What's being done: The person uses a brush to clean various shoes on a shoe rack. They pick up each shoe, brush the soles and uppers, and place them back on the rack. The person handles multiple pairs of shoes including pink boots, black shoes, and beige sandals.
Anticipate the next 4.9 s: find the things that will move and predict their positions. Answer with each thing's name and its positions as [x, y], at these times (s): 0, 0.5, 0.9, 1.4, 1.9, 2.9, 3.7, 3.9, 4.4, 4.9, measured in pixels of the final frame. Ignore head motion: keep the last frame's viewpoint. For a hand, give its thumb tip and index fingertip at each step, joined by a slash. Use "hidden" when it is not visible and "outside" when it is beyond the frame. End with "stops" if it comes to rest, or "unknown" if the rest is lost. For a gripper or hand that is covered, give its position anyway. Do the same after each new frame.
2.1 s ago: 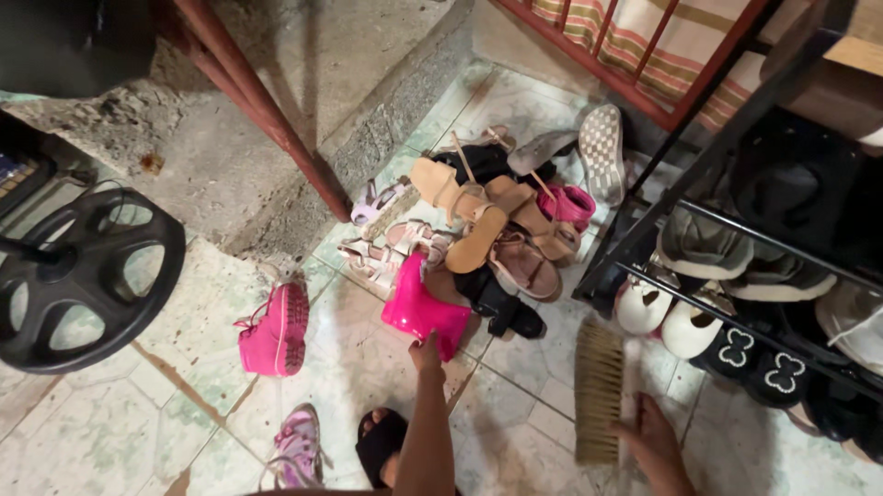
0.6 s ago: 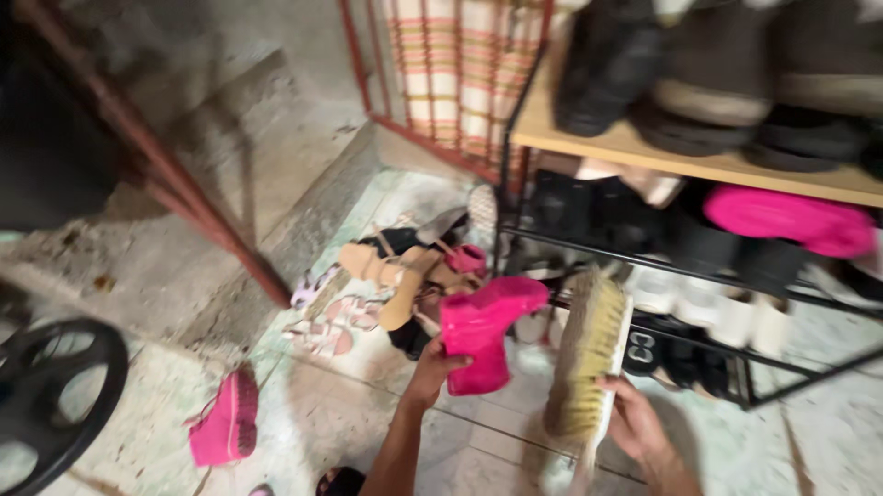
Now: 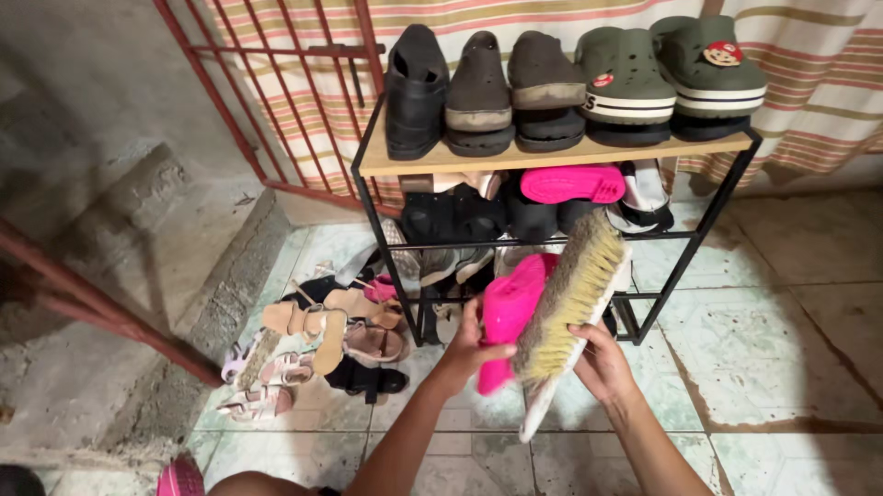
white brush with yellow bristles: [575, 303] [509, 296] [549, 296] [560, 333] [554, 351] [555, 310] [563, 327] [569, 297] [528, 341] [546, 296]
pink rubber rain boot: [508, 311] [515, 267] [486, 284] [479, 289] [490, 295] [500, 327] [486, 321] [505, 331] [487, 345] [495, 332]
left hand: [511, 347]/[495, 299] [483, 304]/[482, 291] [461, 294]/[461, 280] [447, 300]/[447, 290] [456, 299]/[462, 288] [445, 304]/[469, 293] [454, 300]/[490, 296] [466, 304]/[508, 306] [466, 309]/[502, 309] [486, 316]/[496, 311]
right hand: [573, 330]/[565, 305] [534, 344]/[541, 307] [558, 341]/[568, 309] [572, 365]/[583, 337] [569, 381]/[580, 353] [557, 352]/[578, 312] [580, 363]/[583, 323] [565, 343]/[584, 299] [545, 367]/[553, 329] [564, 339]/[572, 294]

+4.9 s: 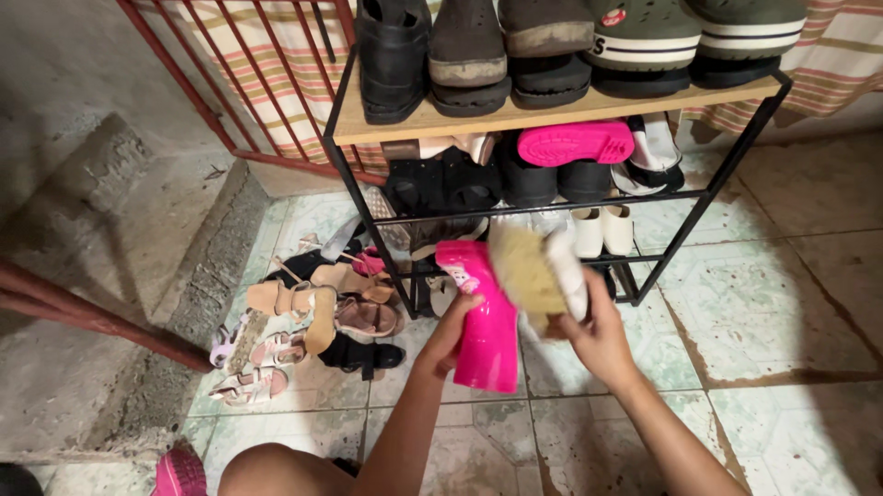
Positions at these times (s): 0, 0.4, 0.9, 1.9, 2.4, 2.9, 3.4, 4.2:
white brush with yellow bristles: [539, 273] [527, 314] [520, 291] [502, 292] [576, 252] [542, 322] [500, 340] [562, 378]
pink rubber rain boot: [484, 311] [458, 301] [474, 320] [492, 346] [496, 306] [438, 279] [435, 283] [465, 333]
left hand: [474, 296]/[484, 289] [457, 290]/[459, 297] [472, 304]/[469, 287] [490, 317]/[488, 297] [473, 294]/[476, 284] [417, 274]/[413, 260] [422, 284]/[418, 270] [455, 317]/[446, 309]
right hand: [560, 318]/[568, 268] [551, 343]/[556, 297] [548, 325]/[550, 283] [544, 328]/[543, 284] [595, 299]/[607, 253] [560, 346]/[555, 299] [524, 371]/[520, 327] [563, 385]/[569, 383]

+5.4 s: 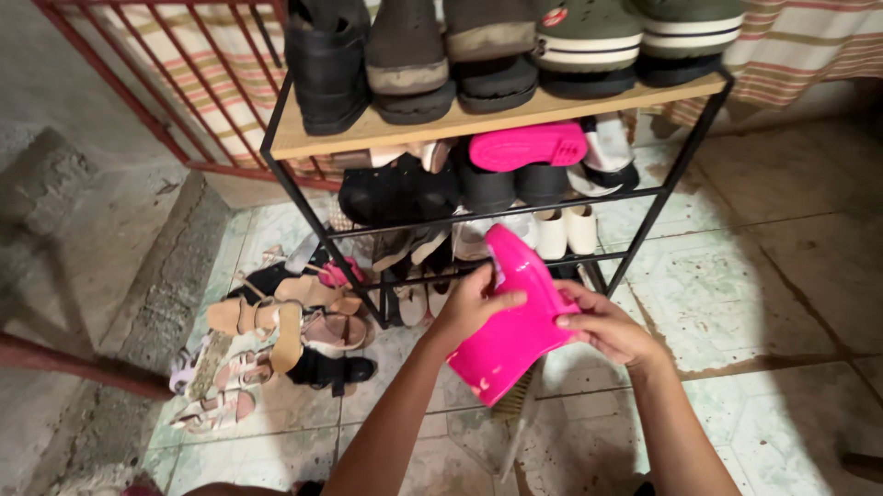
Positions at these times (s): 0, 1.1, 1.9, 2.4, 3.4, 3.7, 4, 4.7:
pink rubber rain boot: [513, 317] [603, 248] [664, 234] [635, 227] [584, 271] [512, 272] [460, 223] [487, 176]
pink rubber rain boot: [527, 146] [536, 157] [562, 153] [559, 158] [566, 158] stops
left hand: [520, 293]/[515, 272] [499, 187]/[489, 150] [534, 177]/[514, 138] [529, 192]/[494, 153] [548, 294]/[576, 305] [474, 287]/[490, 273] [432, 239]/[431, 226] [462, 172]/[464, 174]
right hand: [563, 319]/[546, 287] [663, 249]/[638, 246] [725, 252]/[692, 243] [690, 257]/[666, 248] [605, 296]/[596, 271] [572, 274]/[567, 246] [578, 234]/[588, 193] [578, 161]/[606, 131]

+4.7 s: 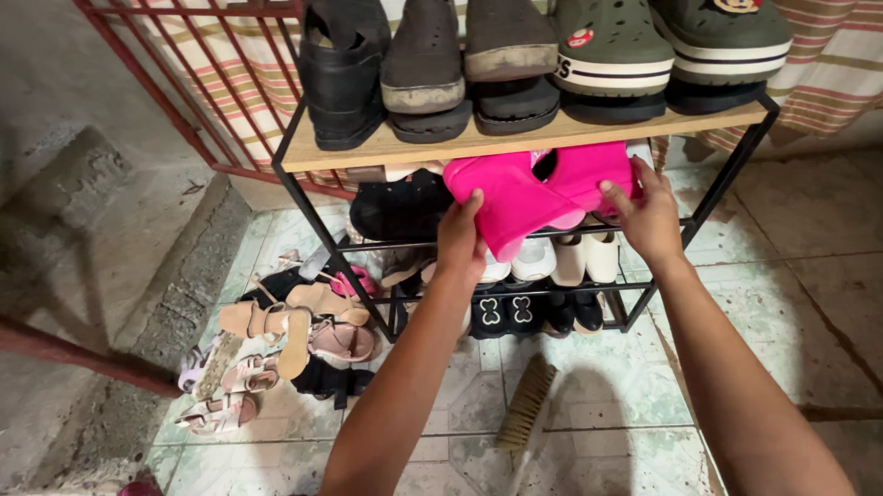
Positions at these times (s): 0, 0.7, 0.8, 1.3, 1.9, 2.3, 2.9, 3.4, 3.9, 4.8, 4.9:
pink rubber rain boot: [502, 197] [540, 185] [517, 184] [504, 195] [490, 176] [506, 181] [513, 178] [517, 175] [510, 169] [504, 174] [504, 174]
pink rubber rain boot: [590, 179] [622, 168] [610, 174] [599, 184] [592, 186] [589, 179] stops
left hand: [476, 191]/[479, 193] [508, 164]/[516, 164] [493, 158]/[497, 150] [482, 184]/[490, 176] [465, 164]/[476, 159] [478, 161]/[485, 158] [474, 136]/[472, 130] [508, 165]/[495, 156] [536, 206]/[517, 150] [429, 374]/[418, 344] [414, 382]/[401, 356]
right hand: [599, 188]/[631, 157] [618, 205]/[648, 161] [619, 208]/[648, 163] [610, 202]/[634, 168] [615, 201]/[624, 162] [613, 186]/[622, 152] [618, 165]/[637, 141] [608, 177]/[631, 156] [600, 181]/[629, 152] [509, 420]/[543, 421] [502, 425]/[532, 426]

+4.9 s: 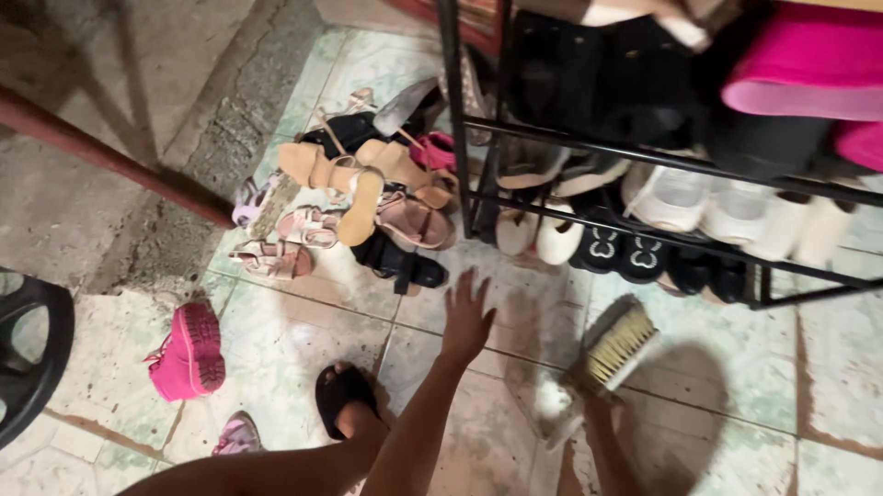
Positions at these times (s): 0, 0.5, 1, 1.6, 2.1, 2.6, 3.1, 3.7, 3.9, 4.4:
white brush with yellow bristles: [613, 353] [614, 343] [612, 342] [627, 363] [672, 389] [787, 383] [789, 381] [865, 389] [722, 399] outside
black strappy sandal: [400, 263] [395, 266] [400, 263] [453, 348] [590, 319] [626, 356] [651, 386] [661, 392] [684, 448] [685, 402]
left hand: [494, 312]/[486, 279] [423, 262]/[398, 302] [425, 274]/[412, 275] [470, 341]/[476, 338] [513, 309]/[576, 322] [544, 317]/[626, 345] [563, 346]/[627, 358] [558, 374]/[612, 366] [619, 433]/[632, 401] [595, 411]/[616, 380]
right hand: [576, 376]/[606, 383] [572, 363]/[592, 365] [576, 356]/[594, 350] [607, 407]/[625, 386] [690, 486]/[761, 430] [807, 475]/[856, 442] [843, 475]/outside outside [815, 478]/[865, 458] outside

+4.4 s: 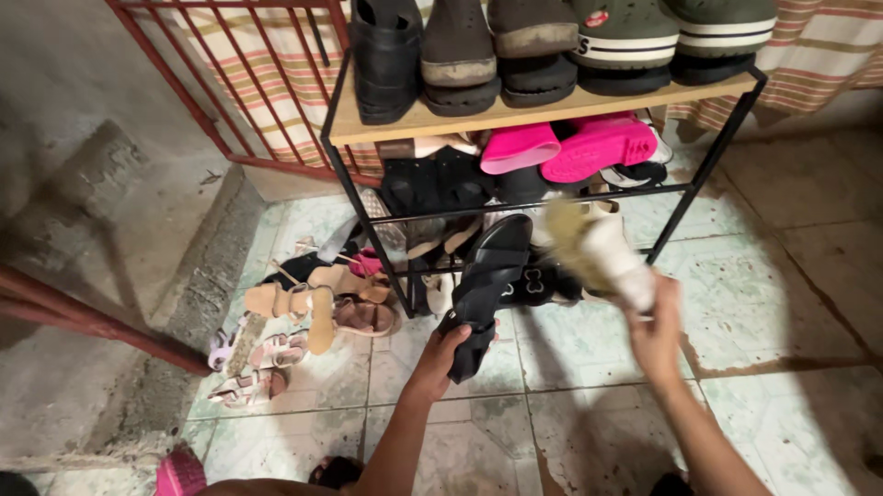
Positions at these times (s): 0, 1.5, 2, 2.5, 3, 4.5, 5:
white brush with yellow bristles: [599, 255] [543, 281] [504, 372] [489, 383] [572, 270] [593, 263] [583, 260]
black strappy sandal: [486, 292] [478, 294] [482, 288] [491, 283] [493, 303] [496, 301] [501, 308]
left hand: [466, 330]/[483, 321] [436, 300]/[486, 307] [446, 299]/[502, 308] [451, 304]/[501, 314] [457, 307]/[503, 313] [479, 331]/[489, 328] [490, 340]/[492, 333]
right hand: [627, 303]/[644, 271] [586, 315]/[580, 285] [561, 362]/[531, 346] [558, 359]/[527, 351] [615, 309]/[624, 278] [628, 297]/[635, 263] [614, 300]/[626, 266]

